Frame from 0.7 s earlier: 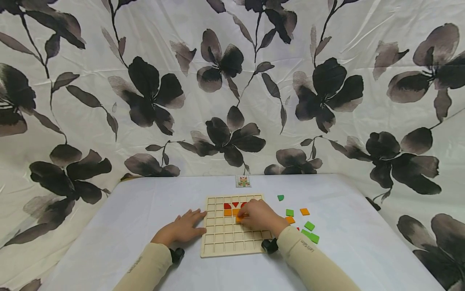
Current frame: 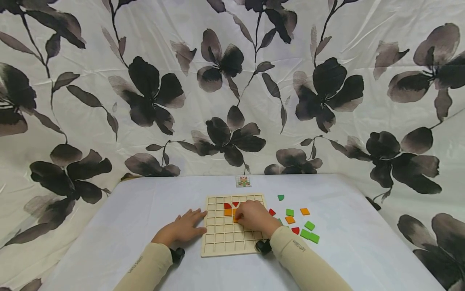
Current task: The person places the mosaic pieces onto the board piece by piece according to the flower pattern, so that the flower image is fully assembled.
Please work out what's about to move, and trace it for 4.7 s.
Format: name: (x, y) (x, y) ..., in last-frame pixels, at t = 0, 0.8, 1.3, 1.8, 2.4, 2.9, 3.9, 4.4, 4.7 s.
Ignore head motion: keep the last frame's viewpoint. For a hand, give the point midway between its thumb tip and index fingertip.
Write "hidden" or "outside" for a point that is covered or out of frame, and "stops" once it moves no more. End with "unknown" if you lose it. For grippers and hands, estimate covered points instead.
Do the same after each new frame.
dark green quarter-circle tile: (280, 221) (280, 221) (280, 221) (276, 221) (264, 216) (252, 216) (246, 219) stops
right hand: (230, 219) (252, 210) (270, 218) (270, 220) (258, 215) (244, 212) (237, 215) (236, 216) (239, 212)

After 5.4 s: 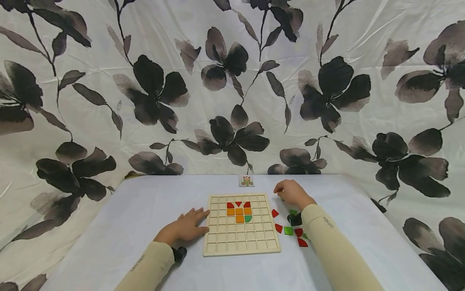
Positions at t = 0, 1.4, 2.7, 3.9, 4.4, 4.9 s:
dark green quarter-circle tile: hidden (267, 201) hidden (231, 218) stops
right hand: (269, 193) (260, 198) (225, 219) (237, 214) (262, 205) (282, 208)

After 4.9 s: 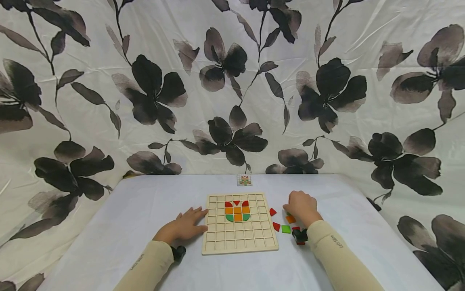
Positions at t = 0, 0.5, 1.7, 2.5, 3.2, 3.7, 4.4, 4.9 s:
light green square tile: hidden hidden (252, 215) (238, 227) stops
right hand: (280, 207) (282, 211) (243, 215) (232, 228) (232, 225) (250, 215) (268, 223) (266, 223)

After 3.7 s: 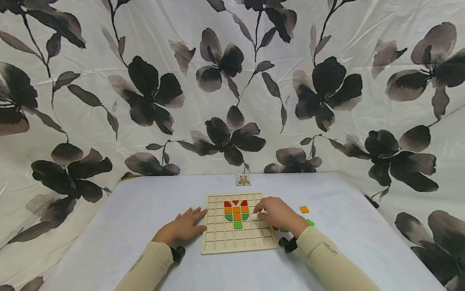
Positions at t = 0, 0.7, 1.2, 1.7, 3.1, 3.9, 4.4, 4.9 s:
red quarter-circle tile: (275, 228) (275, 228) (274, 223) (263, 219) (247, 225) stops
right hand: (249, 214) (266, 222) (265, 222) (256, 216) (241, 222) (258, 204) (262, 208) (266, 210)

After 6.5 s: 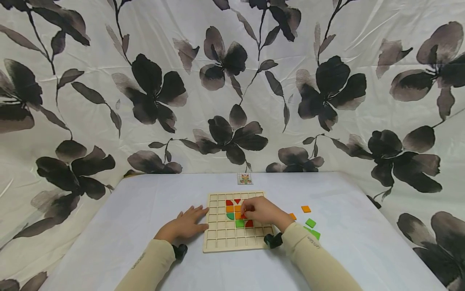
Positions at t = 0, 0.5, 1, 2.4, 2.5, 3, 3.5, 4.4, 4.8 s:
red quarter-circle tile: (243, 216) (233, 217) (231, 224) stops
right hand: (236, 213) (226, 215) (222, 220) (235, 214) (239, 212) (261, 208) (275, 223) (276, 227) (271, 222)

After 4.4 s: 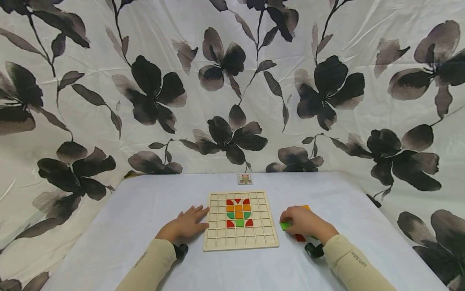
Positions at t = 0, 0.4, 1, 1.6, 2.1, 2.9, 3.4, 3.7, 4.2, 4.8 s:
light green square tile: (286, 226) (280, 222) (266, 220) (257, 223) stops
light green square tile: (310, 222) (310, 222) (310, 222) (310, 222) (310, 222) hidden hidden hidden (309, 221) (286, 214)
right hand: (276, 226) (271, 221) (258, 220) (249, 223) (249, 223) (271, 214) (293, 217) (300, 220) (300, 220) (276, 214)

